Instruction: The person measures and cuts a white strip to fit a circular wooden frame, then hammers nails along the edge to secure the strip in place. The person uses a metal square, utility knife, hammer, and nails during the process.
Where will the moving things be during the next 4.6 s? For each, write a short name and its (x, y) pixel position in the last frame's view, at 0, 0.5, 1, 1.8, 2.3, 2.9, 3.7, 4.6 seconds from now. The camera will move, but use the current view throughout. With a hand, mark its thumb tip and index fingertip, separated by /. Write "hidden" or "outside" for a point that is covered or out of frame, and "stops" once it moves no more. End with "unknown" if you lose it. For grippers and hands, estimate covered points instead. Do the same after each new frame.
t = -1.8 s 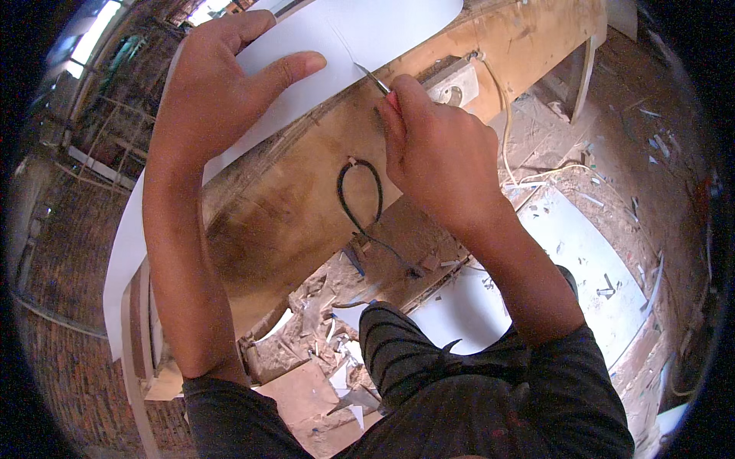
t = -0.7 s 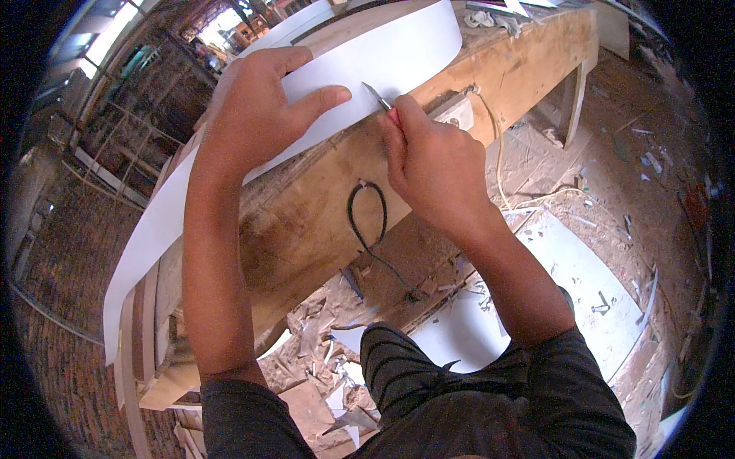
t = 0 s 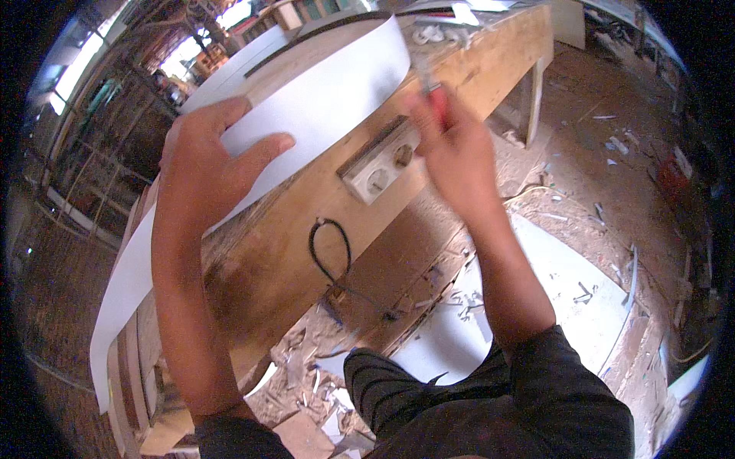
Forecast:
long white laminate strip: (262, 122) (268, 124) (267, 123) (276, 119) (266, 122) (272, 122) (198, 193) (209, 179)
red utility knife: (435, 99) (496, 51) (526, 50) (396, 144) (395, 141) (397, 141) (431, 165) (352, 126)
metal square with blue handle: (442, 20) (462, 22) outside (308, 57) (312, 67) (316, 75) (316, 96) (321, 96)
left hand: (277, 142)/(238, 113) (294, 143)/(257, 121) (294, 140)/(252, 114) (300, 136)/(266, 82) (324, 188)/(296, 98) (317, 180)/(295, 104) (320, 177)/(301, 103) (334, 166)/(309, 117)
right hand: (407, 102)/(418, 113) (457, 17)/(477, 32) (509, 16)/(508, 23) (360, 129)/(362, 132) (355, 129)/(357, 137) (356, 124)/(360, 133) (452, 188)/(432, 128) (368, 119)/(361, 106)

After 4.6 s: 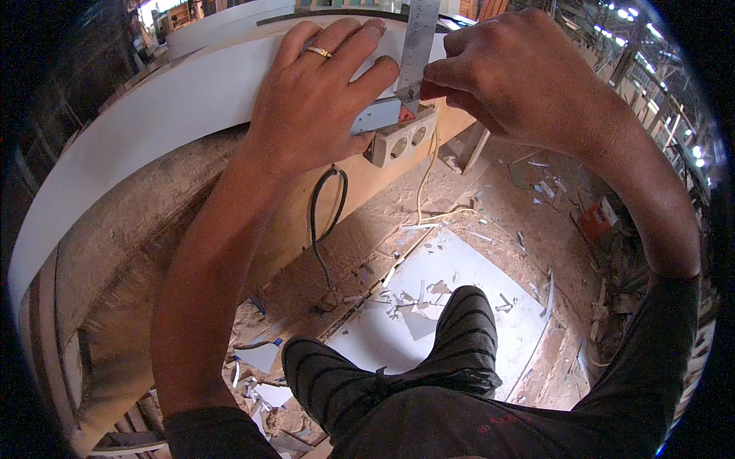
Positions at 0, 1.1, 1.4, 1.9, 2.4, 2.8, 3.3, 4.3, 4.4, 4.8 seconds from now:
red utility knife: (432, 90) (417, 99) (413, 93) (422, 80) (422, 92) (419, 95) (394, 78) (425, 59) (418, 58) (423, 37)
left hand: (365, 122)/(385, 68) (372, 135)/(383, 83) (370, 130)/(385, 77) (370, 128)/(382, 77) (366, 129)/(382, 76) (368, 127)/(383, 76) (375, 124)/(392, 77) (370, 117)/(377, 77) stops
right hand: (451, 90)/(446, 79) (455, 87)/(469, 85) (455, 76)/(467, 75) (455, 57)/(466, 59) (444, 82)/(452, 76) (442, 79)/(465, 80) (439, 73)/(450, 74) (455, 45)/(453, 53) (453, 42)/(447, 51) (465, 16)/(450, 20)

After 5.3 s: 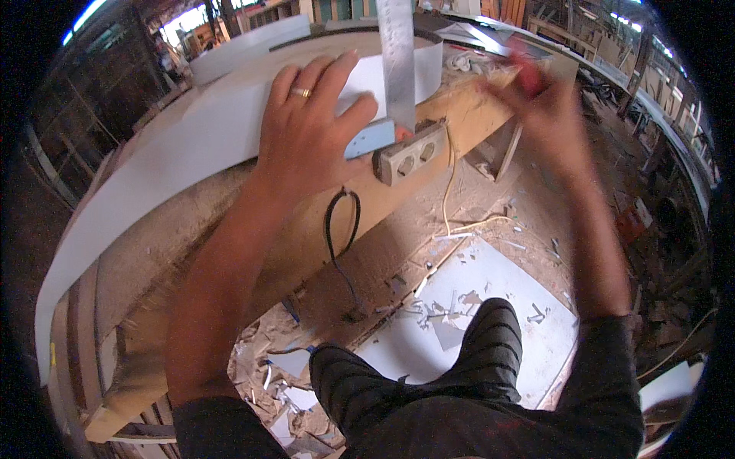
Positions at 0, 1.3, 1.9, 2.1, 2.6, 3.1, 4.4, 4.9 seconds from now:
long white laminate strip: (241, 124) (222, 136) (231, 128) (218, 133) (218, 152) (313, 155) (350, 148) (224, 191)
red utility knife: (527, 73) (472, 48) (436, 36) stops
metal square with blue handle: (399, 75) (449, 61) (472, 44) stops
left hand: (358, 145)/(366, 101) (354, 130)/(350, 60) (348, 144)/(338, 88) (346, 149)/(341, 97) (364, 142)/(310, 132) (338, 160)/(291, 160) (371, 144)/(321, 156) (363, 150)/(322, 153)
right hand: (474, 84)/(484, 66) (464, 47)/(478, 58) (447, 35)/(458, 32) (450, 31)/(447, 15) (397, 135)/(377, 96) (395, 145)/(365, 104) (393, 151)/(364, 106) (390, 150)/(363, 106)

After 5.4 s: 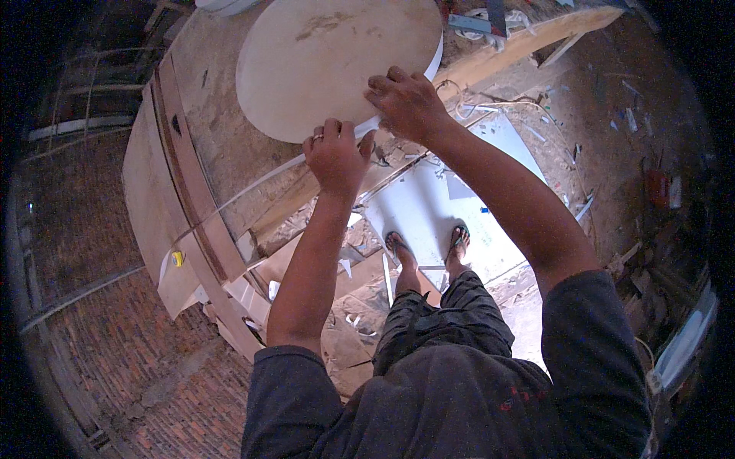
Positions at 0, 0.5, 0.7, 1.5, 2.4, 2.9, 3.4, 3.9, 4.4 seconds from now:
long white laminate strip: (294, 162) (302, 168) (302, 171) (374, 118) (319, 155) (324, 155) (324, 157) (318, 147) (315, 145)
left hand: (370, 133)/(349, 128) (373, 124)/(347, 124) (368, 126)/(346, 126) (361, 122)/(341, 127) (376, 109)/(348, 116) (375, 108)/(345, 119) (378, 107)/(352, 118) (383, 107)/(352, 104) (371, 100)/(341, 97)
right hand: (388, 123)/(370, 94) (377, 107)/(376, 99) (378, 116)/(371, 95) (387, 142)/(388, 136) (377, 123)/(350, 131) (372, 120)/(345, 123) (372, 125)/(352, 117) (376, 116)/(354, 128) (366, 111)/(343, 122)

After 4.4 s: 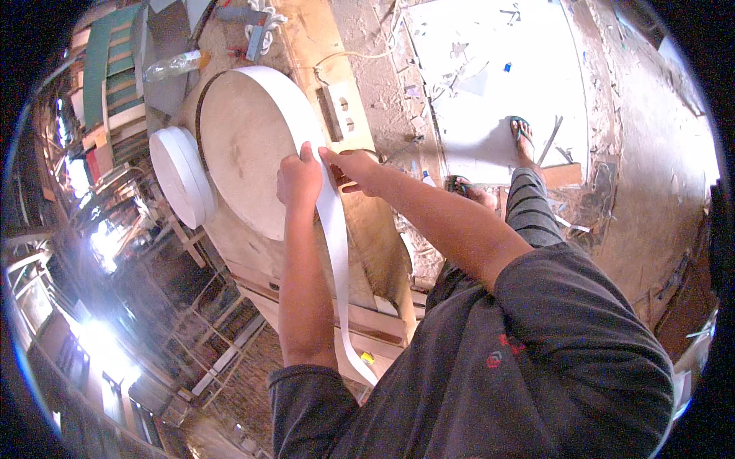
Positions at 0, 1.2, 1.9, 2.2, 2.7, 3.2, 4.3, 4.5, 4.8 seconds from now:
long white laminate strip: (328, 204) (330, 203) (332, 201) (332, 200) (332, 199) (332, 200) (315, 144) (323, 232) (300, 243)
metal square with blue handle: (247, 16) (247, 16) (247, 16) (247, 16) (247, 16) (247, 16) (247, 16) (247, 16) (280, 3)
left hand: (307, 144)/(300, 164) (305, 144)/(301, 164) (306, 145)/(302, 168) (306, 146)/(301, 168) (305, 145)/(303, 169) (305, 145)/(304, 168) (343, 154)/(340, 167) (346, 157)/(338, 167) (343, 164)/(322, 184)
right hand: (317, 150)/(327, 169) (319, 151)/(335, 167) (319, 152)/(334, 172) (319, 154)/(331, 168) (318, 150)/(325, 166) (318, 150)/(320, 165) (413, 29)/(422, 30) outside (260, 9)/outside

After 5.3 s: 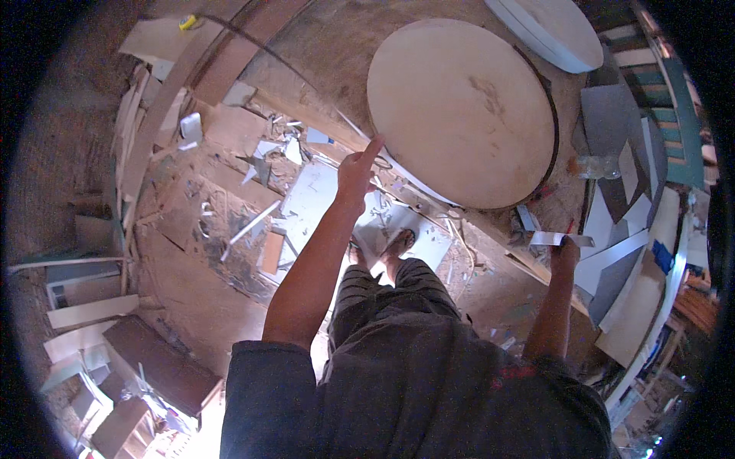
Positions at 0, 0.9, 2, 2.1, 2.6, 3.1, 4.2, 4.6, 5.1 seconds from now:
long white laminate strip: (386, 156) (387, 161) (387, 161) (387, 161) (387, 161) (407, 156) (401, 152) stops
metal square with blue handle: (554, 239) (589, 271) (510, 150) (493, 146) (514, 178) (520, 165) (512, 164) stops
left hand: (379, 139)/(371, 156) (365, 227)/(357, 225) (362, 152)/(378, 160) (366, 151)/(380, 159) (384, 155)/(403, 159) (487, 203)/(440, 176) (487, 199)/(434, 177) stops
right hand: (569, 231)/(577, 231) (579, 288)/(582, 284) (523, 172)/(525, 154) (513, 164)/(513, 146) (435, 150)/(434, 141) (448, 165)/(440, 151) (446, 167)/(443, 159) stops

